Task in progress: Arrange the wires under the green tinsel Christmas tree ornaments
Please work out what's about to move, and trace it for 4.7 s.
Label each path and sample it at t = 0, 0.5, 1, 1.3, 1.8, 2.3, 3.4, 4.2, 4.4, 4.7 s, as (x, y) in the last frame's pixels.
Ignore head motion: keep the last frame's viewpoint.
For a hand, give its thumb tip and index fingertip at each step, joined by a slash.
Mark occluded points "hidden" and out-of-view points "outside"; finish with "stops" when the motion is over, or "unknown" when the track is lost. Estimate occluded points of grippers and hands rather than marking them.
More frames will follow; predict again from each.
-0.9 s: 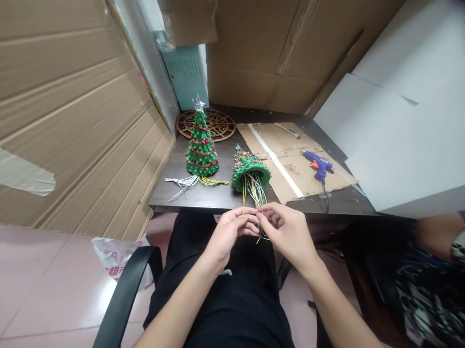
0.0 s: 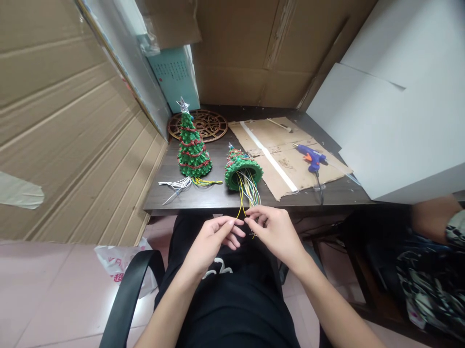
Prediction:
green Christmas tree ornament with dangling wires: (242, 169) (242, 169) (242, 170) (240, 173) (239, 171) (241, 172) (241, 171) (241, 174) (241, 175) (234, 178)
left hand: (240, 221)/(244, 224) (247, 224)/(250, 234) (251, 236)/(252, 250) (253, 242)/(255, 251) (247, 236)/(248, 252) (224, 228)/(226, 234) (222, 159)/(230, 154) (227, 165)/(225, 169) (218, 164)/(220, 167) (199, 167)/(203, 168)
right hand: (249, 221)/(244, 218) (248, 223)/(244, 213) (250, 224)/(244, 216) (250, 225)/(245, 218) (252, 226)/(246, 220) (249, 224)/(250, 230) (253, 214)/(253, 223) (266, 211)/(270, 215) (256, 183)/(253, 171) (233, 162)/(226, 151)

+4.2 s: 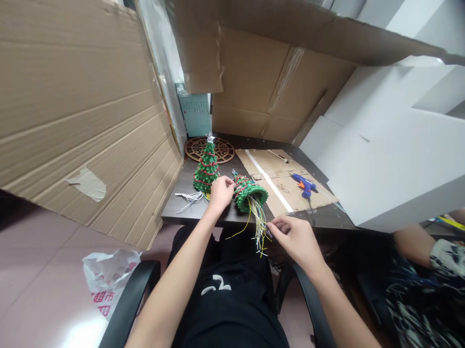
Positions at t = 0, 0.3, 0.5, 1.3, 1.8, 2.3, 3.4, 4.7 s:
green Christmas tree ornament with dangling wires: (248, 192) (249, 193) (244, 194) (258, 194) (248, 195) (245, 189) (251, 193) (255, 190)
left hand: (236, 183)/(235, 186) (229, 182)/(230, 185) (216, 183)/(218, 184) (246, 179)/(246, 176) (242, 189)/(243, 191) (166, 174)/(164, 172) (231, 189)/(234, 193) (237, 189)/(240, 193)
right hand: (269, 225)/(272, 230) (264, 199)/(260, 189) (246, 181)/(240, 172) (270, 174)/(267, 182) (253, 188)/(253, 189) (253, 189)/(253, 189) (270, 195)/(264, 188) (270, 188)/(267, 183)

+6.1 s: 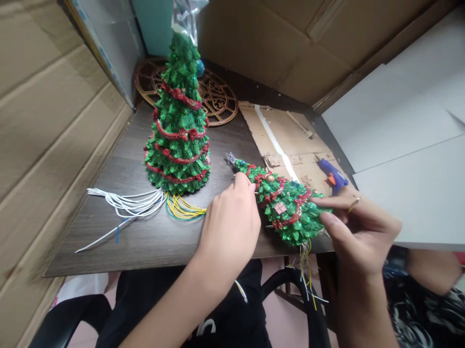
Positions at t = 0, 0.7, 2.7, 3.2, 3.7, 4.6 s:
green Christmas tree ornament with dangling wires: (285, 205) (287, 202) (282, 185) (277, 181) (274, 183) (323, 216)
left hand: (248, 188)/(250, 195) (246, 184)/(251, 173) (276, 175)/(271, 165) (263, 162)/(262, 154) (264, 162)/(257, 155) (326, 207)/(320, 166)
right hand: (317, 210)/(316, 199) (316, 208)/(314, 201) (299, 201)/(284, 200) (299, 202)/(285, 205) (298, 205)/(284, 203) (334, 240)/(319, 237)

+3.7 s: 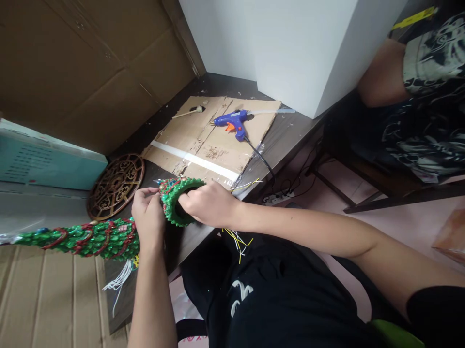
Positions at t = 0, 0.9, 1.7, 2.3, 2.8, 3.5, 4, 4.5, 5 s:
green Christmas tree ornament with dangling wires: (177, 198) (185, 205) (188, 206) (180, 205) (177, 210) (175, 210) (181, 216) stops
loose yellow and white wire: hidden hidden hidden hidden hidden hidden outside (250, 265) (260, 279)
left hand: (160, 195)/(158, 192) (163, 211)/(152, 185) (177, 228)/(156, 197) (190, 220)/(166, 195) (182, 226)/(162, 200) (180, 231)/(159, 205) (199, 298)/(189, 278) (249, 267)/(246, 262) (258, 297)/(258, 283)
right hand: (189, 201)/(188, 205) (204, 210)/(203, 213) (207, 227)/(206, 229) (198, 208)/(197, 210) (190, 217)/(192, 217) (194, 220)/(195, 214) (205, 284)/(186, 292) (240, 241)/(242, 253) (271, 277)/(271, 276)

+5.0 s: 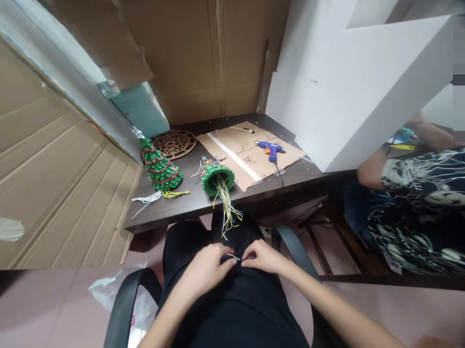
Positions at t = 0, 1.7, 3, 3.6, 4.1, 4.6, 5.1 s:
loose yellow and white wire: (236, 258) (264, 151) stops
left hand: (237, 255)/(238, 252) (198, 157)/(218, 161) (195, 157)/(216, 161) (196, 159)/(214, 161) (198, 160)/(212, 161) stops

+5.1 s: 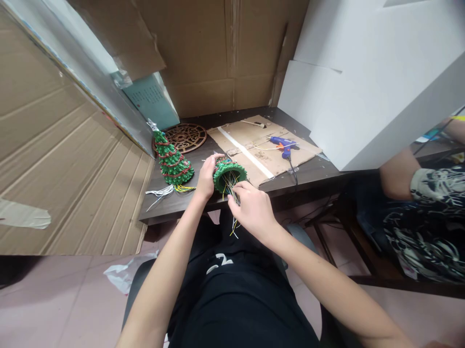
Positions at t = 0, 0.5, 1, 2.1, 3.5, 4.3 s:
loose yellow and white wire: (278, 149) (278, 149) (278, 149) (278, 149) (278, 149) (256, 149)
left hand: (213, 158)/(226, 158) (213, 160)/(220, 161) (215, 164)/(219, 162) (224, 204)/(224, 203) (211, 199)/(213, 206) (204, 191)/(194, 180)
right hand: (232, 195)/(231, 196) (233, 194)/(233, 194) (228, 188)/(233, 192) (238, 197)/(236, 200) (246, 181)/(248, 190) (255, 149)/(254, 153)

